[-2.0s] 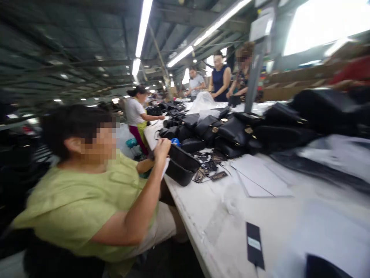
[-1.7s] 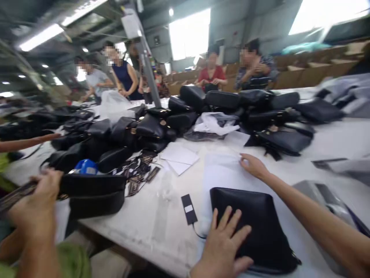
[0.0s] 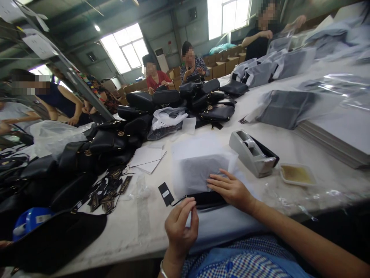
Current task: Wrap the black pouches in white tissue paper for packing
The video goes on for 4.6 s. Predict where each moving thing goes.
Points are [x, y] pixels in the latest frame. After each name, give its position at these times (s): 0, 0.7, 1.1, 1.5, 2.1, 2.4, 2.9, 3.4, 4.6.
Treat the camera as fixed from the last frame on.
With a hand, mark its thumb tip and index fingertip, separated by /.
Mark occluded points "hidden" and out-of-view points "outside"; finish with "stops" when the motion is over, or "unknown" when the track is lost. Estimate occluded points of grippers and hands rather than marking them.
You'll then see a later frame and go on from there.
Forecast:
black leather pouch: [203, 182] [208, 180] [204, 172] [203, 172] [203, 170] stops
left hand: [192, 207]/[197, 200] [208, 197]/[211, 186] [204, 187]/[206, 176] [206, 188]/[205, 173] [199, 183]/[200, 181] [194, 185]/[200, 183] [193, 178]/[196, 175] [192, 174]/[192, 168] [205, 179]/[210, 171]
right hand: [216, 187]/[207, 186] [251, 196]/[242, 191] [234, 228]/[228, 216] [230, 212]/[229, 215] [214, 170]/[214, 169] [220, 175]/[214, 175] [220, 169]/[221, 169] [215, 166]/[220, 166] [266, 152]/[263, 156]

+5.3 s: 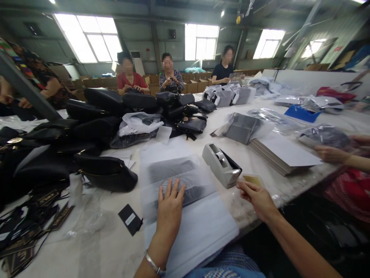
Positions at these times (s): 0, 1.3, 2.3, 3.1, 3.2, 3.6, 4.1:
black leather pouch: [175, 185] [173, 182] [175, 184] [168, 184] [167, 185] [161, 185] [162, 185]
white tissue paper sheet: [176, 185] [176, 179] [175, 183] [170, 182] [163, 184] stops
left hand: [181, 196]/[186, 185] [180, 195]/[185, 184] [175, 196]/[185, 184] [159, 194]/[172, 174] [156, 190]/[168, 171] [157, 184]/[153, 168] [156, 184]/[152, 168]
right hand: [240, 182]/[238, 183] [191, 161]/[194, 157] [243, 174]/[238, 174] [197, 188]/[198, 191] [182, 189]/[184, 190] [165, 182]/[168, 180] [163, 174]/[170, 163]

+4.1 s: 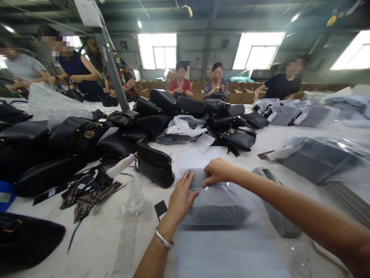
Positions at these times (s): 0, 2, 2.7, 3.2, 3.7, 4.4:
black leather pouch: [214, 201] [295, 144] hidden hidden [337, 153] [337, 153]
white tissue paper sheet: [215, 199] [299, 141] hidden hidden [338, 151] [338, 151]
black leather pouch: [155, 164] [155, 164] [155, 164] [178, 163] [222, 193] [225, 203]
left hand: [195, 192]/[193, 174] [217, 170]/[213, 156] [135, 154]/[133, 150] [150, 164]/[138, 144] [183, 206]/[189, 191] [195, 224]/[199, 208]
right hand: [204, 184]/[212, 175] [311, 146]/[309, 144] [177, 177]/[179, 157] [193, 161]/[191, 157] [254, 199]/[243, 186] [263, 213]/[248, 198]

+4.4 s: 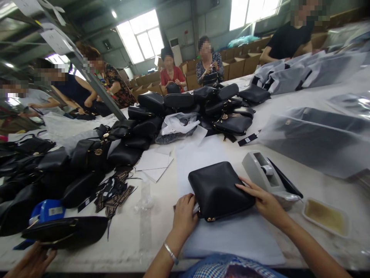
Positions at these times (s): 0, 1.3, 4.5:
black leather pouch: [220, 191] [207, 183] [208, 190]
white tissue paper sheet: [225, 224] [225, 224] [207, 174]
left hand: [194, 211]/[197, 198] [203, 198]/[206, 183] [199, 188]/[208, 182]
right hand: [251, 196]/[237, 185] [304, 212]/[295, 201] [221, 187]/[217, 186]

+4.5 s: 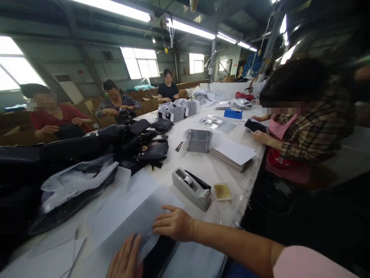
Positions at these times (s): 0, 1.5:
white tissue paper sheet: [139, 228] [154, 237]
left hand: [136, 255]/[142, 238] outside/[155, 256]
right hand: [160, 230]/[157, 231] outside/[194, 276]

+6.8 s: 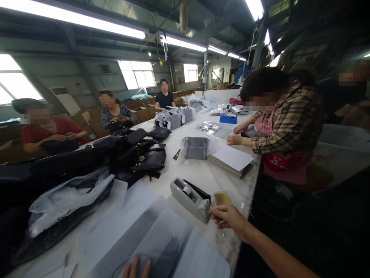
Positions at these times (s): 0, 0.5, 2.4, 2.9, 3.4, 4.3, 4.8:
black leather pouch: hidden [142, 258] hidden hidden [139, 259] [138, 271] hidden
white tissue paper sheet: hidden [145, 254] hidden hidden [141, 256] [140, 266] [150, 246]
right hand: [210, 207]/[209, 214] [199, 228]/[200, 233] [200, 197]/[199, 200] [210, 204]/[209, 210] [210, 213]/[211, 219] outside/[121, 275] [116, 272]/[125, 249]

